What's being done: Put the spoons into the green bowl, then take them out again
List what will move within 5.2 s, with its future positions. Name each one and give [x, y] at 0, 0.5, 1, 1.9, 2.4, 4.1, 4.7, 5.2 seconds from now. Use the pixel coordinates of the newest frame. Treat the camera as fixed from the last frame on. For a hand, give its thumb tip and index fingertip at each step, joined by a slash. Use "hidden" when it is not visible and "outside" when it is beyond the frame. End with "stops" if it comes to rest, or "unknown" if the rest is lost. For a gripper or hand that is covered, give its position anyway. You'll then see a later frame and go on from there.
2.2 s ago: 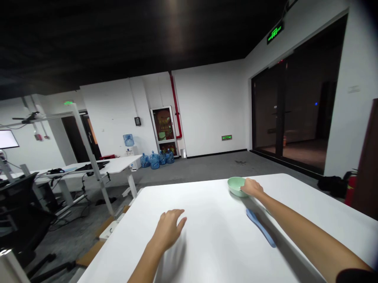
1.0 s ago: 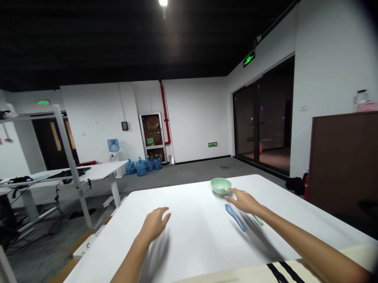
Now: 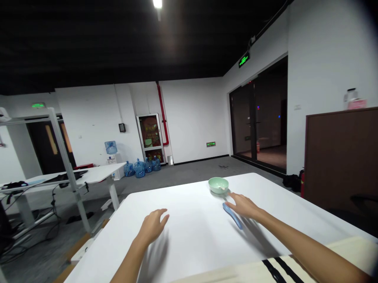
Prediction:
beige spoon: [223, 189] [223, 189] [219, 186] [215, 180] [221, 197] [222, 215] stops
blue spoon: [233, 215] [233, 215] [233, 215] [233, 215] [233, 215] [232, 215] [210, 207] [202, 219]
right hand: [227, 203]/[227, 196] [224, 191]/[227, 190] [219, 182]/[221, 183] [217, 184]/[221, 187] [224, 201]/[226, 204] [234, 217]/[233, 214] [213, 209]/[215, 210] [205, 221]/[206, 221]

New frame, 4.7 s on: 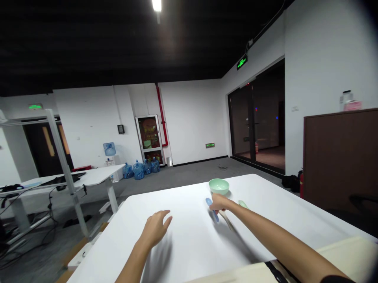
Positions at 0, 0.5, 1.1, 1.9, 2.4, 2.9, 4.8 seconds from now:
beige spoon: [227, 221] [227, 221] [227, 221] [227, 221] [227, 221] [227, 221] [218, 187]
blue spoon: [212, 209] [204, 221] stops
right hand: [215, 211]/[217, 212] [207, 223]/[208, 223] [203, 216]/[208, 218] [227, 208]/[228, 198] [227, 208]/[229, 200] [228, 207]/[229, 200] [221, 191]/[224, 192]

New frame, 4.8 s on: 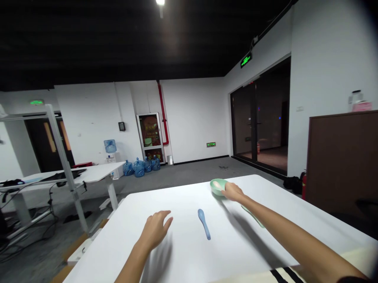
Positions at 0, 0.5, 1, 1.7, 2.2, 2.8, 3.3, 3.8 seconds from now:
beige spoon: [220, 188] [220, 188] [220, 190] [228, 192] [228, 192] [228, 192] [224, 189] [219, 187]
right hand: [223, 192]/[226, 193] [218, 186]/[224, 184] [222, 189]/[225, 186] [225, 201]/[225, 192] [227, 210]/[226, 200] [224, 197]/[226, 197] [222, 185]/[224, 186] [220, 187]/[223, 185]

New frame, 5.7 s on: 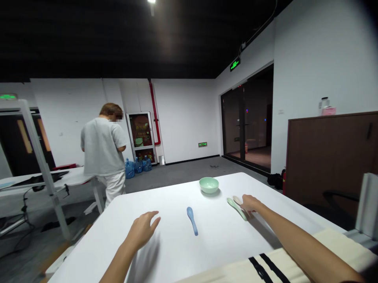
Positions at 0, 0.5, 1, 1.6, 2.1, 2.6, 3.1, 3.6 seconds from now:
green spoon: [237, 208] [236, 207] [224, 207] [221, 212] stops
right hand: [244, 209]/[245, 206] [238, 209]/[237, 205] [228, 210]/[230, 210] [224, 216]/[225, 216] [216, 196]/[222, 199] [219, 200]/[218, 193] stops

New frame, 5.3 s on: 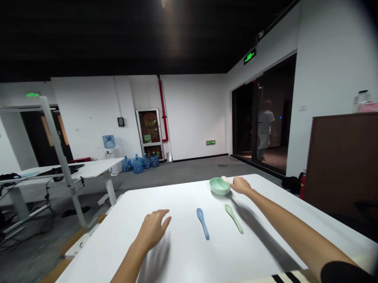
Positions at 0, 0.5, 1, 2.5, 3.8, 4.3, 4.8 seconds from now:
beige spoon: [228, 182] [220, 187] [221, 188] [224, 190] [224, 190] [220, 189] [219, 187]
right hand: [232, 186]/[234, 186] [217, 186]/[223, 184] [221, 183]/[225, 185] [237, 208]/[238, 198] [225, 184]/[228, 184] [222, 188]/[224, 190] [216, 186]/[221, 184]

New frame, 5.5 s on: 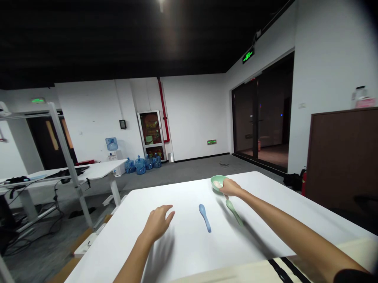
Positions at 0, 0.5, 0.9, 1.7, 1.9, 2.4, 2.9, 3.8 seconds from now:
beige spoon: [220, 186] [211, 207] [212, 210] [213, 216] stops
blue spoon: [205, 217] [205, 217] [205, 217] [205, 217] [205, 217] [204, 217] [229, 198] [254, 206]
right hand: [222, 191]/[226, 195] [215, 212]/[216, 214] [215, 217]/[216, 217] [211, 209]/[214, 210] [205, 212]/[208, 211] [206, 221]/[204, 216] [230, 200]/[232, 200] [256, 208]/[255, 207]

